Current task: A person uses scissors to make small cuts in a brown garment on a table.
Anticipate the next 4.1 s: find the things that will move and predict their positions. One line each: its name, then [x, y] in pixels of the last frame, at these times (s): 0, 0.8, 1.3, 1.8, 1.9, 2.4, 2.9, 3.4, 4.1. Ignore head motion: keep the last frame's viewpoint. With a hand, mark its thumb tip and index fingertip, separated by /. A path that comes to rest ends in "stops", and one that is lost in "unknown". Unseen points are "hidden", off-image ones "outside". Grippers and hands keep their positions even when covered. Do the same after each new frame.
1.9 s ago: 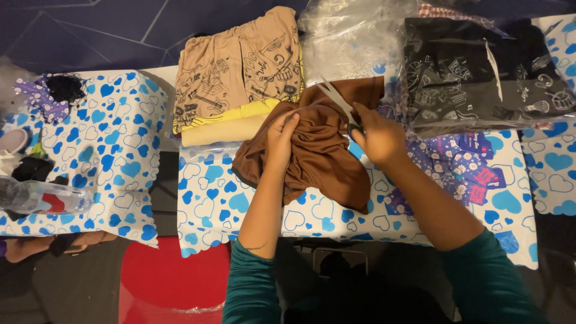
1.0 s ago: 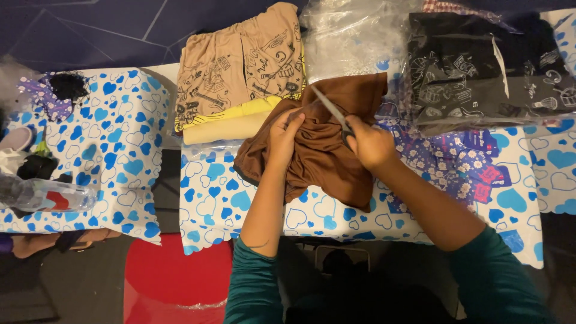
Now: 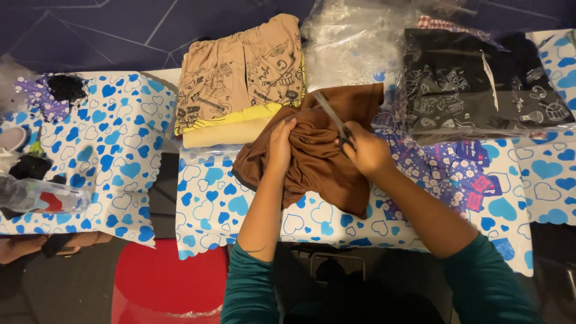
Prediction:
black-handled scissors: [338, 124] [340, 124] [339, 124] [337, 125] [328, 132] [331, 128] [340, 124] [338, 123] [334, 125]
left hand: [293, 122]/[299, 117] [294, 121]/[300, 115] [303, 122]/[305, 114] [310, 124]/[307, 115] [310, 126]/[306, 116] [313, 129]/[307, 116] [317, 132]/[308, 109] [314, 131]/[303, 114] [307, 132]/[304, 117]

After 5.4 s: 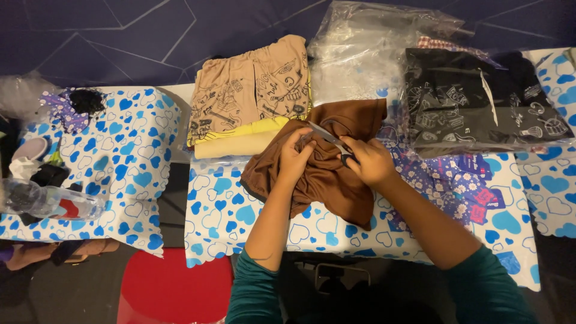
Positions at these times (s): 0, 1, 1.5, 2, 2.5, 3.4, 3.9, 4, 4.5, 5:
black-handled scissors: [334, 142] [344, 135] [345, 133] [346, 133] [347, 160] [363, 151] [344, 161] [335, 167] [364, 129] [378, 125]
brown garment: [319, 163] [319, 163] [320, 162] [321, 161] [318, 163] [306, 173] [308, 174] [307, 172] [312, 176] [312, 174]
left hand: [315, 142]/[312, 130] [314, 141]/[315, 127] [314, 141]/[315, 126] [301, 131]/[307, 118] [305, 197]/[285, 183] [273, 209]/[267, 205] [296, 203]/[287, 204] [296, 204]/[290, 205] [292, 206]/[281, 194] [282, 201]/[278, 198]
right hand: [345, 156]/[342, 139] [352, 151]/[353, 130] [354, 149]/[355, 130] [349, 151]/[352, 129] [335, 172]/[346, 145] [359, 145]/[366, 130] [340, 162]/[340, 147] [345, 164]/[337, 156] [371, 144]/[372, 122] [378, 139]/[386, 117]

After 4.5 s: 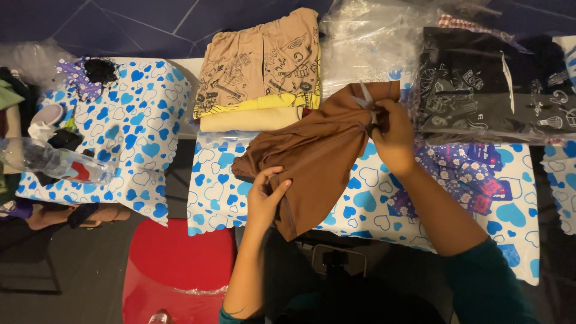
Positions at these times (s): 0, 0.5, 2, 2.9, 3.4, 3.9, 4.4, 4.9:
black-handled scissors: [371, 110] [386, 106] [331, 130] [331, 130] [327, 132] [329, 131] [327, 137] [331, 134]
brown garment: [314, 155] [314, 153] [321, 145] stops
left hand: [291, 182]/[282, 170] [281, 177]/[279, 175] [297, 117]/[300, 109] [298, 116]/[298, 111] [301, 119]/[300, 113] [303, 120]/[300, 111] [305, 122]/[300, 118] [303, 123]/[298, 118]
right hand: [377, 126]/[380, 103] [385, 122]/[394, 99] [340, 152]/[339, 133] [339, 151]/[339, 133] [336, 153]/[337, 134] [337, 152]/[337, 133] [336, 155]/[336, 138] [340, 152]/[340, 136]

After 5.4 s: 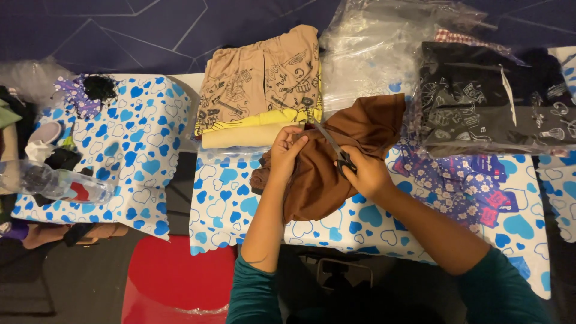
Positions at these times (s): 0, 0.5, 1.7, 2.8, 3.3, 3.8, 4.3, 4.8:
black-handled scissors: [335, 147] [337, 143] [334, 144] [362, 122] [330, 146] stops
left hand: [304, 138]/[299, 132] [303, 138]/[299, 132] [300, 134]/[297, 131] [300, 136]/[295, 132] [301, 136]/[298, 139] [301, 138]/[302, 143] stops
right hand: [342, 166]/[343, 148] [343, 167]/[343, 147] [342, 168]/[343, 149] [357, 139]/[367, 123] [344, 167]/[342, 147] stops

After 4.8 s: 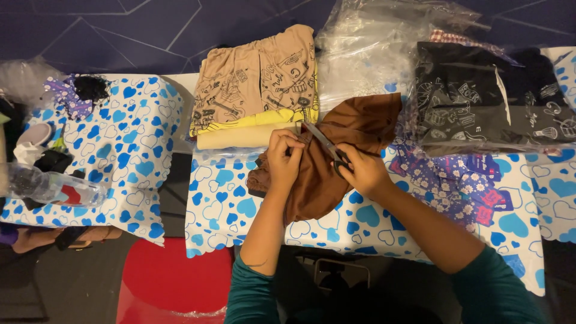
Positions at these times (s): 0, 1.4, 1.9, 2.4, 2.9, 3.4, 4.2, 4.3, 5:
black-handled scissors: [329, 147] [329, 145] [327, 150] [336, 145] [336, 146] [343, 140] [334, 143] stops
left hand: [301, 138]/[301, 145] [305, 141]/[307, 150] [303, 140]/[305, 148] [301, 138]/[304, 147] [300, 138]/[302, 147] [298, 139]/[299, 146] [299, 139]/[299, 146] [297, 139]/[299, 146] [305, 135]/[302, 129]

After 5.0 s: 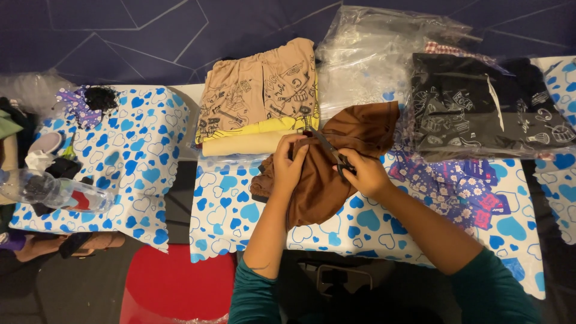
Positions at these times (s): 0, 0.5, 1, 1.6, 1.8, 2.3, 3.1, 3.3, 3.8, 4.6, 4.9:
black-handled scissors: [332, 151] [334, 151] [332, 152] [333, 150] [332, 153] [328, 155] [349, 149] [351, 141] [339, 152] [343, 148] [338, 149]
right hand: [343, 170]/[340, 151] [342, 170]/[340, 150] [341, 170]/[340, 153] [342, 169]/[340, 151] [341, 170]/[338, 152] [340, 172]/[335, 155] [343, 163]/[346, 145] [345, 161]/[350, 146] [331, 170]/[339, 146] [341, 166]/[346, 142] [338, 171]/[339, 144]

